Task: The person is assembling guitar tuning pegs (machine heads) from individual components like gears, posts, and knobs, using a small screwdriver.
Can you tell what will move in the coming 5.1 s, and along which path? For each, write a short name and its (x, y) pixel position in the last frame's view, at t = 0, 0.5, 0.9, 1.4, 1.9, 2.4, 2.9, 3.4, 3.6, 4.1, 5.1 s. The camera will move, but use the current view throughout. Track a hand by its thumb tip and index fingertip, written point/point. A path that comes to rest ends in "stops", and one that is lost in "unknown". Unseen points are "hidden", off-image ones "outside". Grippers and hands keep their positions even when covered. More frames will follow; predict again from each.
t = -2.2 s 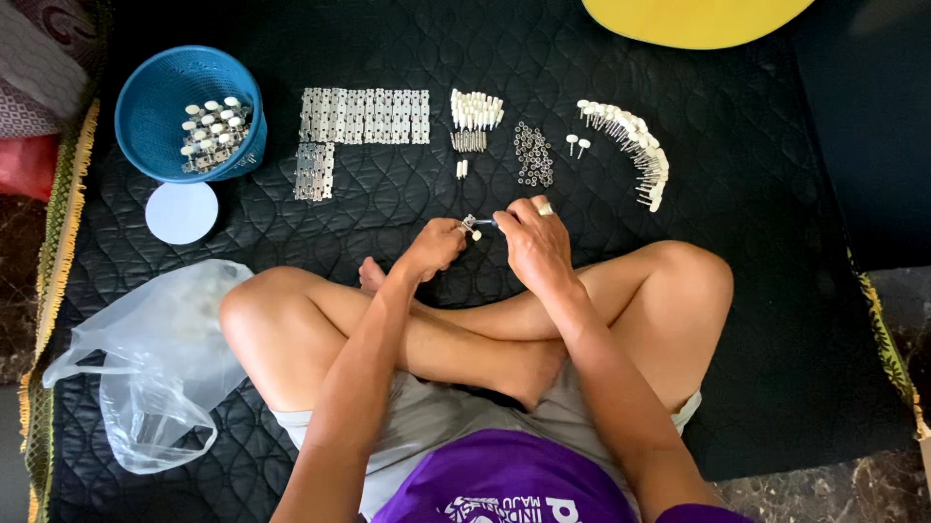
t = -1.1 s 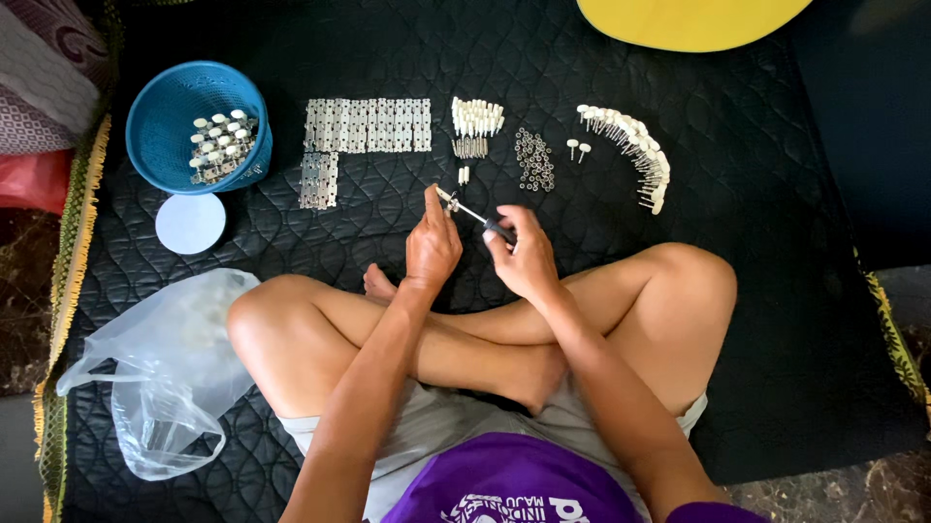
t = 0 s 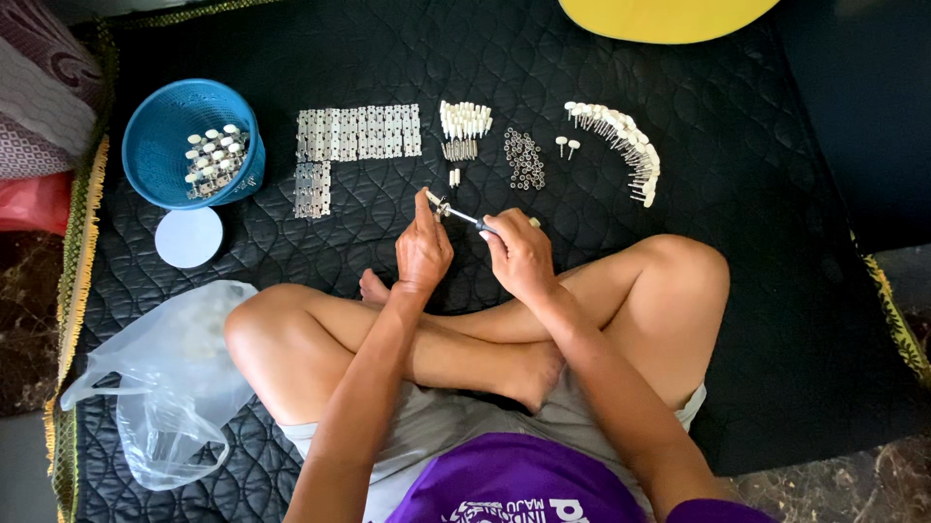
metal tuner plate assembly: (441, 208) (442, 209) (444, 208) (441, 208) (442, 208) (442, 208) (444, 212) (445, 212) (445, 212) (446, 214) (417, 201)
left hand: (436, 222)/(422, 188) (439, 221)/(423, 190) (440, 220)/(423, 190) (438, 221)/(421, 192) (438, 221)/(421, 192) (438, 221)/(423, 190) (443, 223)/(427, 192) (444, 225)/(429, 196) (441, 225)/(427, 197) (444, 228)/(428, 197) (419, 213)/(423, 194)
right hand: (485, 231)/(482, 221) (485, 227)/(485, 226) (490, 225)/(485, 227) (484, 239)/(492, 221) (486, 234)/(490, 222) (485, 230)/(490, 228) (488, 235)/(487, 234) (483, 233)/(484, 232) (484, 234)/(488, 231) (489, 232)/(493, 242) (501, 237)/(501, 227)

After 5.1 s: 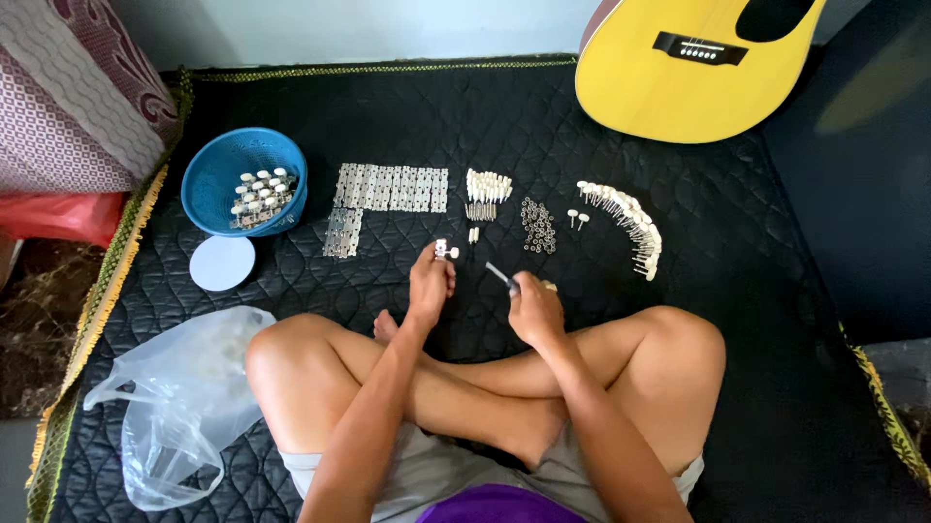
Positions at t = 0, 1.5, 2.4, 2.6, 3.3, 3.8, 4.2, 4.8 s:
metal tuner plate assembly: (441, 251) (476, 275) (453, 264) (456, 261) (459, 247) (469, 251) stops
small black-handled screwdriver: (508, 282) (498, 301) stops
white tuning knob with worm shaft: (582, 219) hidden (580, 214) (584, 218) (495, 258) (481, 265) stops
left hand: (441, 262)/(447, 245) (475, 275)/(483, 272) (451, 254)/(452, 241) (461, 270)/(449, 235) (463, 265)/(468, 256) (469, 270)/(480, 264) stops
right hand: (514, 292)/(515, 283) (485, 283)/(483, 281) (575, 229)/(583, 213) (575, 228)/(584, 216) (496, 264)/(498, 252) (485, 266)/(481, 258) (481, 268)/(478, 260) (483, 269)/(476, 265)

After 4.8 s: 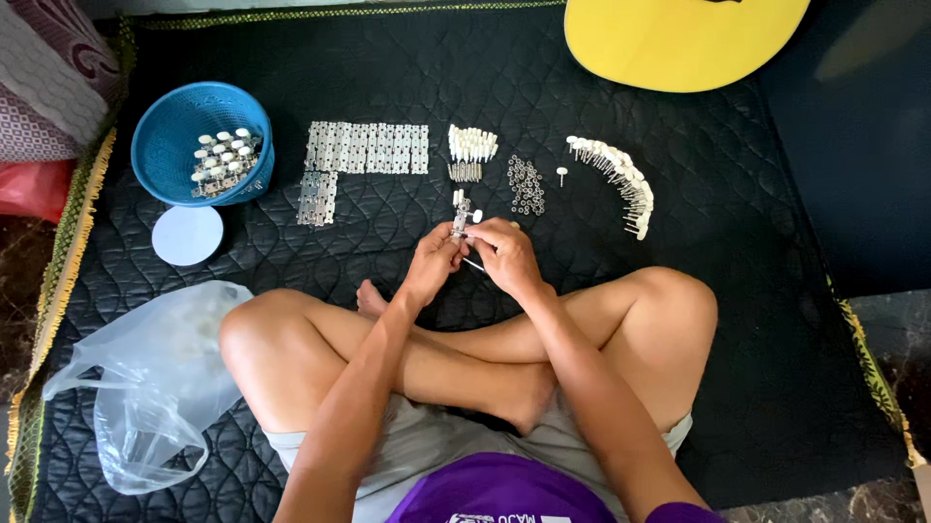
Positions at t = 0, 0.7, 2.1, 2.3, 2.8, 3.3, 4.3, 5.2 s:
metal tuner plate assembly: (460, 222) (452, 224) (447, 224) (448, 226) (447, 237) (431, 222) (431, 208) (470, 241)
white tuning knob with worm shaft: (470, 238) (462, 239) (458, 238) (461, 236) (461, 236) (445, 220) (441, 213) (485, 244)
white-sleeved string post: (460, 196) (460, 196) (460, 196) (460, 196) (460, 196) (460, 196) (470, 216) hidden
left hand: (457, 239)/(468, 231) (445, 233)/(458, 241) (439, 234)/(456, 232) (442, 230)/(459, 232) (448, 239)/(459, 238) (431, 225)/(443, 221) (441, 213)/(440, 209) (477, 251)/(478, 231)
right hand: (470, 236)/(463, 232) (463, 236)/(454, 234) (451, 246)/(455, 230) (457, 240)/(456, 231) (459, 241)/(456, 232) (467, 206)/(465, 189) (476, 221)/(478, 217) (479, 243)/(473, 235)

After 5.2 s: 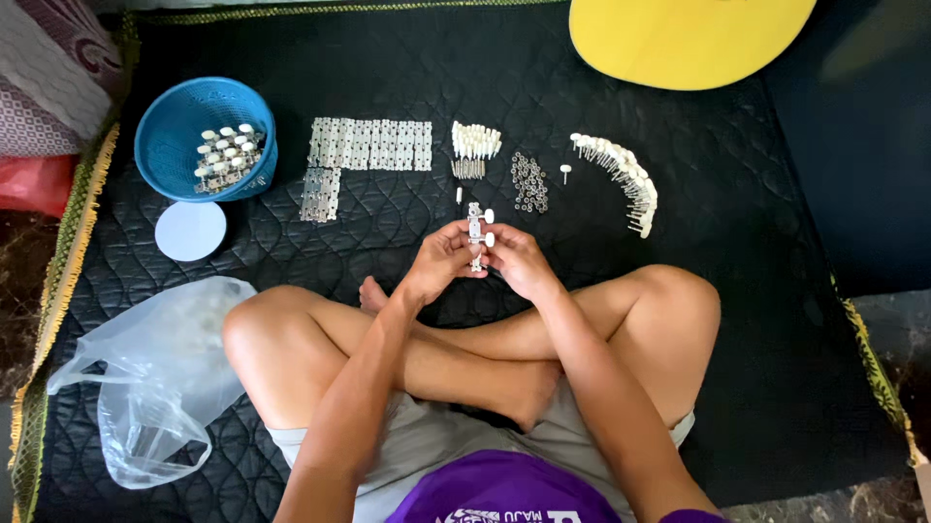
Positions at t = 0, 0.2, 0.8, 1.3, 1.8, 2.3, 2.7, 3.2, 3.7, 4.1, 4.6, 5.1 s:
small metal gear: hidden hidden hidden hidden hidden hidden hidden hidden hidden (519, 219) (469, 241) (466, 244)
left hand: (481, 247)/(482, 227) (482, 247)/(483, 227) (481, 256)/(475, 230) (483, 266)/(477, 244) (476, 266)/(475, 246) (473, 260)/(470, 246) (474, 254)/(465, 242) (472, 248)/(464, 235) (470, 248)/(463, 236) (465, 248)/(459, 237) (465, 252)/(458, 242) (464, 256)/(459, 247)
right hand: (483, 239)/(477, 231) (482, 238)/(477, 231) (477, 236)/(474, 237) (477, 241)/(476, 241) (476, 248)/(474, 254) (471, 244)/(468, 244) (541, 212)/(539, 207) (531, 215)/(530, 212) (527, 216)/(530, 215) (516, 218)/(522, 217) (474, 246)/(472, 241) (468, 249)/(464, 244)

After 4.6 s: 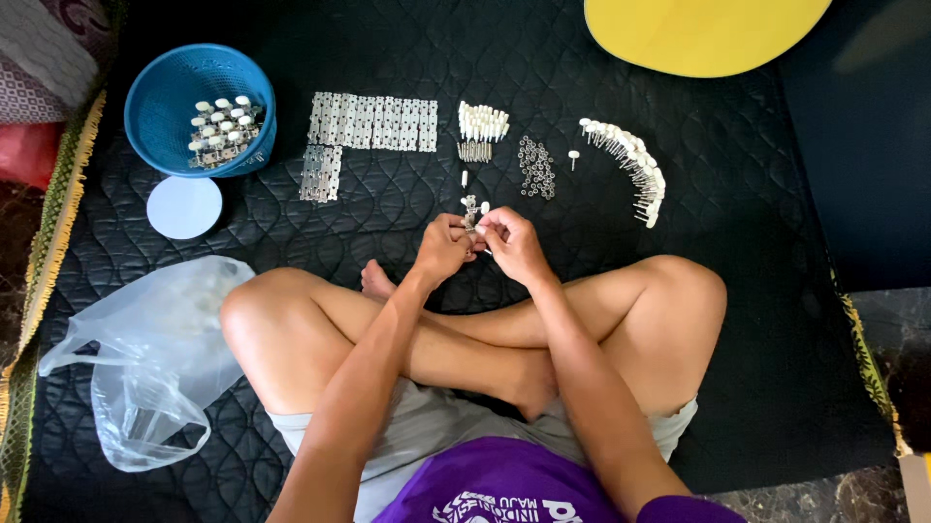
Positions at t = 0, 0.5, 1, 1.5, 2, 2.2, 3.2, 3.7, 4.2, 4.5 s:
right hand: (482, 229)/(480, 224) (476, 232)/(472, 227) (475, 236)/(472, 231) (476, 233)/(474, 230) (474, 234)/(471, 230) (476, 234)/(472, 230) (474, 236)/(471, 232) (479, 236)/(475, 230) (485, 230)/(479, 224) (491, 255)/(499, 242)

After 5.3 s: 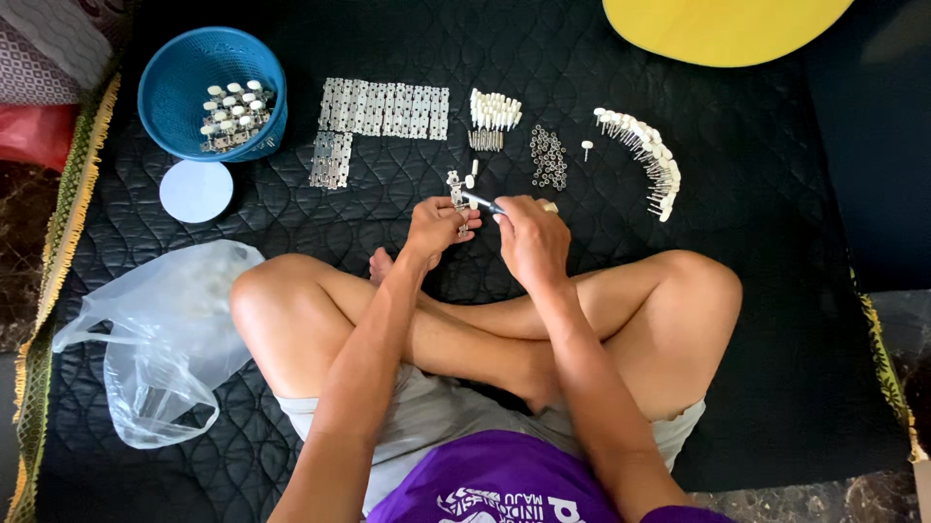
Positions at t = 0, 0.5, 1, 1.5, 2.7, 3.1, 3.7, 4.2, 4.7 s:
left hand: (468, 210)/(459, 202) (468, 211)/(460, 204) (465, 214)/(456, 202) (449, 208)/(443, 191) (450, 208)/(439, 189) (449, 208)/(440, 189) (447, 209)/(436, 189) (448, 210)/(439, 192) (449, 205)/(447, 193)
right hand: (500, 219)/(498, 203) (497, 221)/(492, 208) (496, 223)/(490, 212) (495, 230)/(499, 215) (496, 224)/(500, 212) (496, 227)/(496, 216) (490, 231)/(496, 207) (492, 229)/(496, 214) (488, 230)/(491, 221)

